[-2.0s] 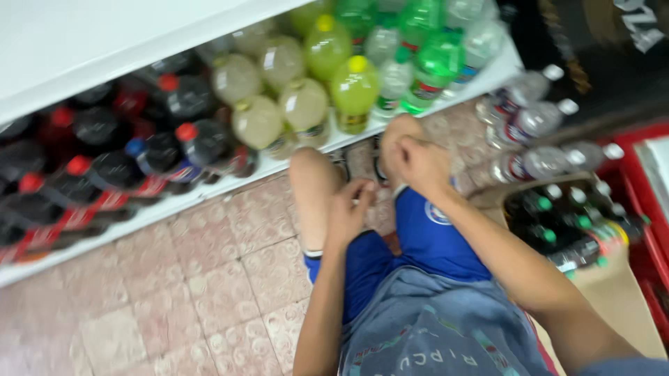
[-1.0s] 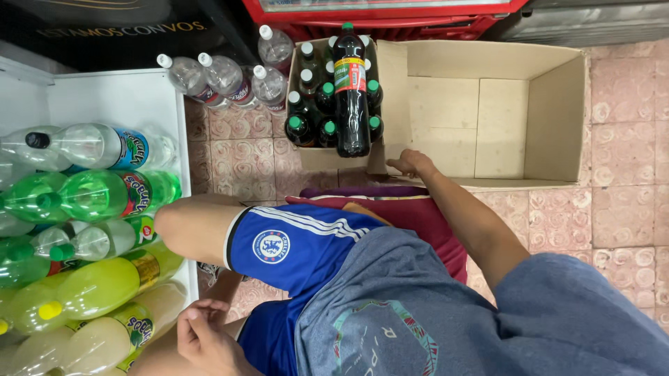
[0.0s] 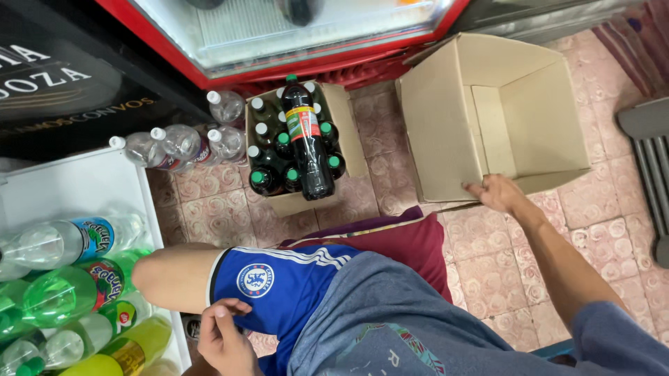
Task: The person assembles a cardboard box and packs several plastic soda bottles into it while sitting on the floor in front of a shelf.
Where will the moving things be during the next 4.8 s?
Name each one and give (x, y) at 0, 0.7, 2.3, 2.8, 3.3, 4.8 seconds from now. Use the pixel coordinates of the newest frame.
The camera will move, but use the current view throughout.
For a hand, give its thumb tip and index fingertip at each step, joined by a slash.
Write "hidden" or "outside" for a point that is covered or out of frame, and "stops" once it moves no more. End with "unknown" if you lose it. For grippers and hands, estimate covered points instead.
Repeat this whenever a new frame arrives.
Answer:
large open cardboard box: (491, 120) (542, 197) hidden outside hidden outside
left hand: (219, 313)/(236, 314) (238, 344)/(259, 335) unknown
right hand: (463, 189)/(491, 202) (626, 179)/(606, 189) (475, 121)/(453, 117) unknown

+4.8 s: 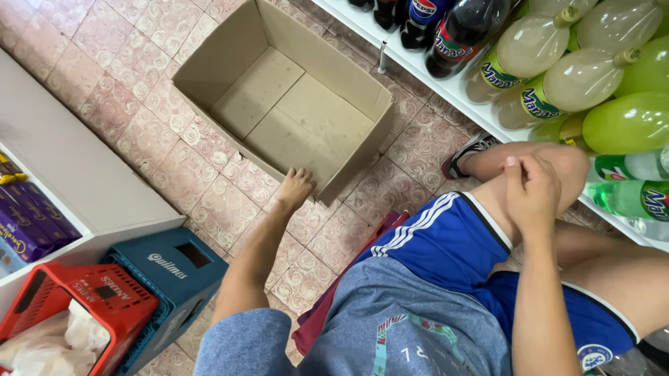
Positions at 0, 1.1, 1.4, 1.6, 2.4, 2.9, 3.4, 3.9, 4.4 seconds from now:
large open cardboard box: (284, 104) (307, 83) (293, 73) (295, 68) (347, 81) stops
left hand: (307, 196)/(314, 191) (313, 170)/(296, 157) (299, 160)/(284, 158) (304, 158)/(288, 147) (379, 194)/(387, 193) (591, 188)/(600, 196) (609, 229)/(610, 238) (605, 217)/(606, 229) (620, 206)/(613, 217)
right hand: (513, 165)/(505, 174) (506, 156)/(497, 174) (516, 161)/(504, 178) (509, 158)/(499, 176) (535, 185)/(514, 197) (613, 288)/(582, 287) (605, 268)/(581, 275) (606, 267)/(581, 272) outside

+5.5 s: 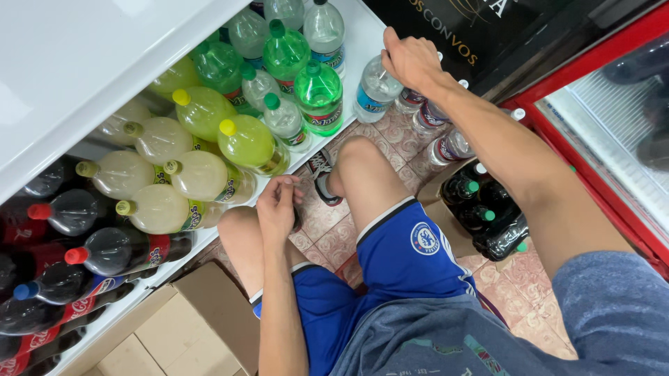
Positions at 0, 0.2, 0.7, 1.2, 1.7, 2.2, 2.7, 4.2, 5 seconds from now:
clear bottle with blue label and black cap: (376, 89) (399, 101) (403, 105) (395, 108) stops
left hand: (288, 185)/(299, 187) (288, 184)/(300, 189) (287, 186)/(300, 189) (285, 184)/(297, 184) (292, 180)/(304, 181) (296, 181)/(308, 182) (287, 189)/(295, 185) (286, 208)/(289, 205) (221, 317)/(231, 307)
right hand: (386, 54)/(394, 48) (404, 60)/(412, 57) (414, 89)/(425, 84) (402, 96)/(415, 92) (400, 89)/(418, 84) (402, 98)/(416, 85) (382, 134)/(375, 136) (337, 179)/(334, 163) (307, 194)/(299, 191)

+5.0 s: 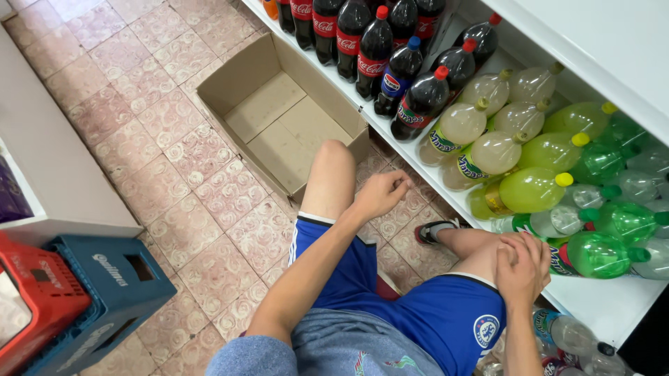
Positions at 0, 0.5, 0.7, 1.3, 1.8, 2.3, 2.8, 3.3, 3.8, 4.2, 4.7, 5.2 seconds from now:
red plastic crate with maroon cushion: (380, 289) (380, 289) (380, 289) (380, 289) (380, 289) (351, 278) (354, 262) (354, 251) stops
Pepsi bottle with blue cap: (397, 77) (397, 77) (397, 77) (397, 77) (397, 77) (397, 77) (397, 77) (397, 77) (397, 77) (399, 86) (376, 103) (272, 108)
left hand: (408, 188)/(412, 195) (397, 196)/(398, 199) (392, 190)/(394, 194) (413, 185)/(415, 188) (358, 162)/(364, 166) (319, 122)/(323, 128) (303, 134)/(305, 139) (296, 164)/(296, 168) (299, 170)/(301, 174) (284, 159)/(286, 166) (300, 130)/(301, 135) (279, 104)/(282, 115)
right hand: (506, 255)/(502, 246) (451, 197)/(454, 198) (447, 182)/(445, 191) (436, 192)/(436, 200) (356, 227)/(367, 233) (341, 272)/(344, 275) (342, 240)/(357, 247) (330, 197)/(333, 197) (420, 151)/(415, 154) (408, 70)/(424, 55) (373, 88)/(389, 81) (264, 88)/(275, 81)

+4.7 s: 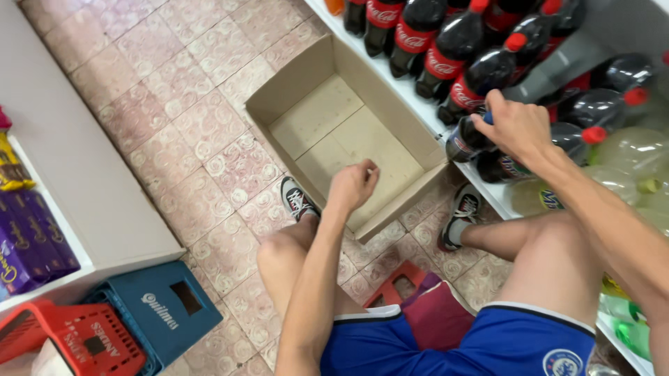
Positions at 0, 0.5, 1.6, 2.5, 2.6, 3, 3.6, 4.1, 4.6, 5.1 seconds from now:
Pepsi bottle with blue cap: (470, 136) (333, 131) (259, 108) stops
Manaos cola bottle with red cap: (528, 155) (528, 155) (528, 155) (535, 153) (533, 155) (516, 156) (403, 142) (334, 80) (322, 59) (317, 57)
left hand: (378, 175)/(376, 178) (365, 155)/(366, 165) (297, 138)/(310, 148) (342, 132)/(354, 144) (349, 132)/(361, 143) (329, 132)/(341, 139) (336, 139)/(346, 146) (335, 132)/(344, 139) (356, 143)/(355, 152) (361, 138)/(365, 145)
right hand: (475, 124)/(499, 115) (330, 114)/(345, 105) (248, 97)/(250, 84) (584, 115)/(620, 136) (570, 126)/(603, 147) (542, 145)/(569, 175) (417, 118)/(450, 133) (332, 65)/(356, 63) (321, 34)/(340, 31) (323, 33)/(334, 41)

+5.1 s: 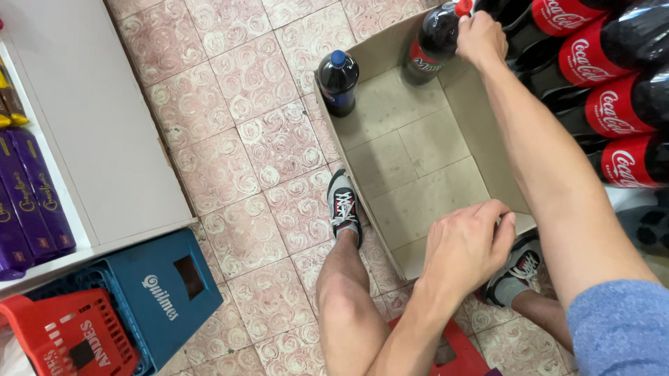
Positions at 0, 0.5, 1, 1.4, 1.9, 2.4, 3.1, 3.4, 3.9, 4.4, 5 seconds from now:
Manaos cola bottle with red cap: outside outside outside outside outside outside (500, 159) (434, 113) (396, 59) stops
left hand: (510, 224)/(505, 229) (523, 231)/(517, 233) (511, 236)/(502, 239) (498, 234)/(488, 238) (501, 242)/(488, 242) (508, 236)/(496, 238) (500, 233)/(497, 233) (490, 228)/(484, 231) (468, 222)/(465, 236) (457, 220)/(454, 231) (479, 215)/(479, 219)
right hand: (462, 16)/(468, 29) (609, 222)/(604, 229) outside outside outside outside (542, 148)/(569, 173) (448, 86)/(483, 105) (398, 28)/(419, 40) (389, 31)/(417, 31) (410, 94)/(424, 94)

